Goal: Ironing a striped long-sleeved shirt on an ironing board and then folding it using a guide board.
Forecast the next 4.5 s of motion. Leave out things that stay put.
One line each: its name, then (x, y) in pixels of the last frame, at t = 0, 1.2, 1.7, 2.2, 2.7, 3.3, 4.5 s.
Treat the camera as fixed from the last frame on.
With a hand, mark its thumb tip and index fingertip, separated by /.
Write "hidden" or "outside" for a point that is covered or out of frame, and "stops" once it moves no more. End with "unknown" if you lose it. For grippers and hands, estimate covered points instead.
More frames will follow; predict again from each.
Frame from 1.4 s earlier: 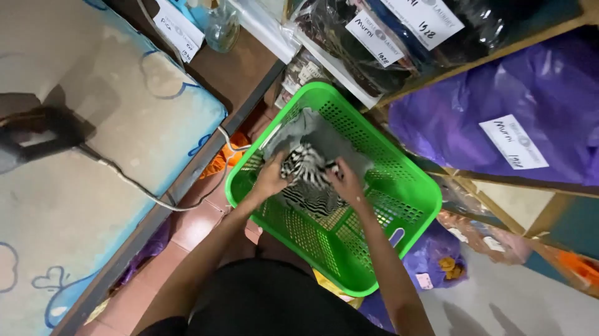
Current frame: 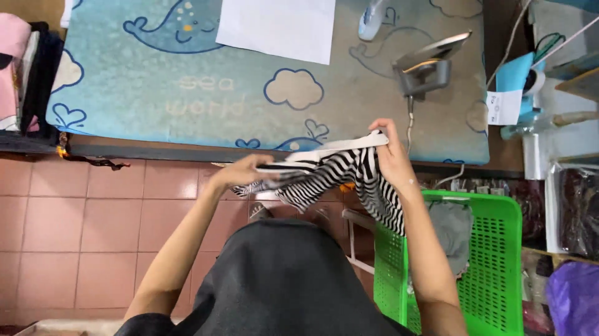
black and white striped shirt: (332, 175) (328, 169) (346, 171) (342, 167) (339, 164) (261, 113) (267, 129)
left hand: (280, 181)/(269, 178) (248, 169)/(251, 176) (274, 225)/(283, 219) (304, 175)/(302, 162) (280, 171)/(272, 175) (220, 49)/(217, 54) (186, 97)/(186, 95)
right hand: (381, 138)/(372, 127) (366, 128)/(362, 127) (390, 115)/(382, 113) (360, 116)/(349, 114) (399, 106)/(386, 102) (327, 43)/(330, 45) (366, 64)/(365, 61)

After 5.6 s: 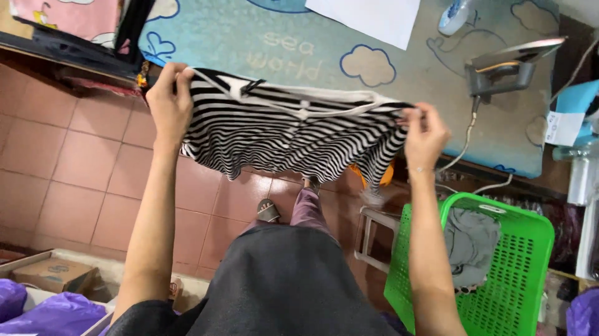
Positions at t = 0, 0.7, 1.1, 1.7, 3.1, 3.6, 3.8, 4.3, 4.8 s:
black and white striped shirt: (292, 138) (314, 143) (370, 147) (347, 19) (260, 3) (274, 12) (275, 8) (274, 17) (293, 25)
left hand: (187, 69)/(191, 74) (233, 100)/(229, 99) (278, 118)/(275, 120) outside/(220, 14) (326, 84)/(306, 54) (313, 88)/(311, 63) (294, 90)/(294, 70) (313, 111)/(306, 94) (336, 109)/(335, 100)
right hand: (416, 109)/(413, 109) (418, 136)/(414, 136) (467, 156)/(466, 151) outside (364, 14)/(371, 8) outside (367, 6)/(377, 25) (368, 7)/(377, 7) outside

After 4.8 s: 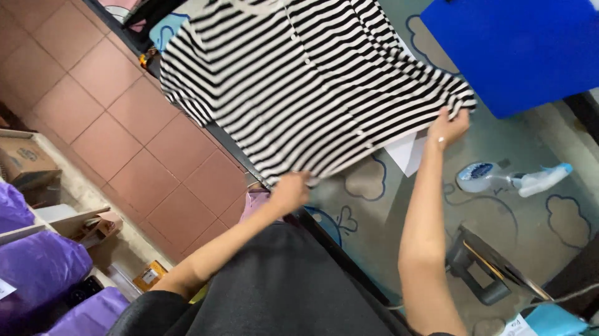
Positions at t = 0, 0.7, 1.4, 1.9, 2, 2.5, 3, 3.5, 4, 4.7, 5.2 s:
black and white striped shirt: (314, 86) (353, 118) stops
clear spray bottle with blue nozzle: (505, 179) (505, 179) (505, 179) (505, 179) (505, 179) (505, 179) (505, 179) (495, 173) (319, 172) (394, 191) (415, 148)
left hand: (303, 190)/(309, 180) (273, 119)/(243, 100) (249, 101)/(240, 115) (246, 102)/(233, 85) (267, 109)/(255, 85) (305, 193)/(305, 188) (328, 217)/(351, 214) (332, 173)/(345, 150) (257, 85)/(260, 61) (259, 90)/(257, 60) (250, 85)/(257, 60)
right hand: (444, 107)/(457, 105) (417, 169)/(432, 176) (382, 220)/(387, 226) (369, 232)/(372, 242) (360, 233)/(372, 242) (361, 242)/(374, 240) (399, 175)/(424, 172) (503, 156)/(535, 156) (316, 127)/(312, 142) (432, 150)/(427, 155) (461, 109)/(456, 111)

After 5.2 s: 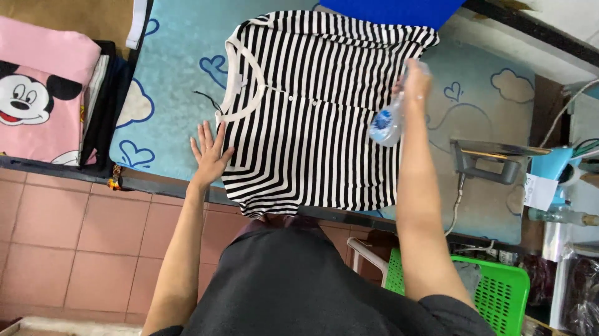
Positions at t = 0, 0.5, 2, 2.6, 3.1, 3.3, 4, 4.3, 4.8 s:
white sheet of paper: hidden hidden hidden (437, 76) (496, 98) (413, 129) (354, 152) (358, 148) (358, 147)
clear spray bottle with blue nozzle: (394, 110) (332, 200) (478, 71) stops
gray electric iron: (490, 160) (490, 160) (490, 160) (490, 160) (490, 160) (490, 160) (497, 143) (399, 156) (376, 161)
left hand: (232, 145)/(222, 122) (230, 144)/(225, 120) (368, 90)/(364, 71) (329, 77)/(315, 58) (403, 83)/(387, 74) (384, 107)/(360, 98) (316, 147)/(305, 144) (315, 160)/(303, 164) (338, 191)/(334, 189)
right hand: (409, 61)/(405, 64) (301, 183)/(306, 179) (394, 106)/(395, 102) (477, 60)/(477, 64) outside/(595, 106) (474, 155)/(473, 159) (505, 151)/(510, 152) (382, 157)/(395, 152) (363, 170)/(377, 163)

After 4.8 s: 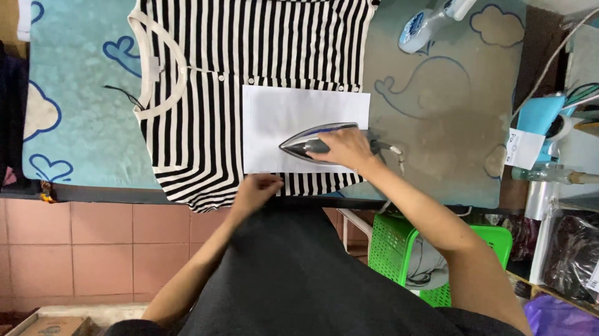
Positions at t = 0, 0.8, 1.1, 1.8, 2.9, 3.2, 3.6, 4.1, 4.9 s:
white sheet of paper: (303, 129) (303, 129) (303, 129) (311, 133) (261, 156) (242, 144) (212, 147) (217, 140) (247, 122)
gray electric iron: (324, 145) (337, 138) (340, 184) (313, 126) (265, 145) (219, 187) (163, 142) (220, 136) (244, 130)
left hand: (283, 183)/(281, 179) (331, 201)/(329, 203) (249, 175)/(237, 169) (257, 159)/(251, 160) (208, 174)/(202, 173) (189, 171)/(188, 173) (148, 172)/(152, 178) (152, 166)/(151, 167) (184, 139)/(178, 139)
right hand: (309, 157)/(325, 147) (316, 145)/(335, 136) (328, 203)/(342, 190) (296, 122)/(317, 117) (251, 136)/(273, 142) (205, 182)/(234, 178) (147, 145)/(174, 137) (204, 133)/(232, 130) (230, 131)/(257, 132)

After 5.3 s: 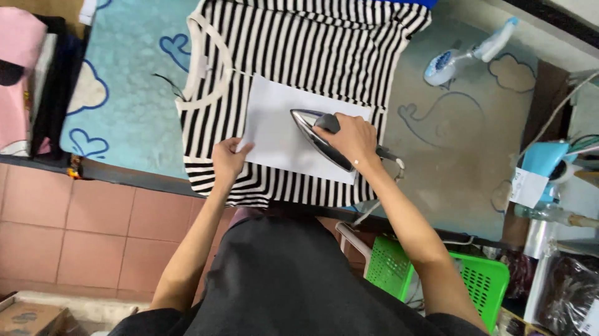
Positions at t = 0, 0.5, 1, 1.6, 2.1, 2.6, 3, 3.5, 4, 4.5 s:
black and white striped shirt: (295, 82) (295, 82) (295, 82) (295, 82) (295, 82) (295, 82) (295, 82) (295, 82) (297, 106) (291, 140)
white sheet of paper: (304, 129) (339, 143) (339, 143) (339, 143) (332, 140) (328, 137) (229, 31) (146, 32) (138, 36) (138, 36)
gray electric iron: (326, 134) (355, 148) (356, 151) (362, 181) (357, 175) (403, 145) (442, 128) (438, 130) stops
left hand: (248, 146)/(243, 144) (330, 191)/(323, 180) (361, 212)/(360, 211) (295, 176)/(293, 170) (285, 153)/(271, 144) (275, 144)/(269, 143) (187, 90)/(183, 96) (136, 91)/(139, 101) (195, 141)/(197, 152) (171, 179)/(171, 186)
right hand: (314, 130)/(336, 133) (343, 148)/(362, 149) (346, 153)/(364, 151) (350, 197)/(370, 190) (338, 180)/(351, 176) (404, 137)/(418, 147) (455, 133)/(447, 140) (338, 167)/(354, 149) (365, 163)/(374, 174) (376, 211)/(381, 219)

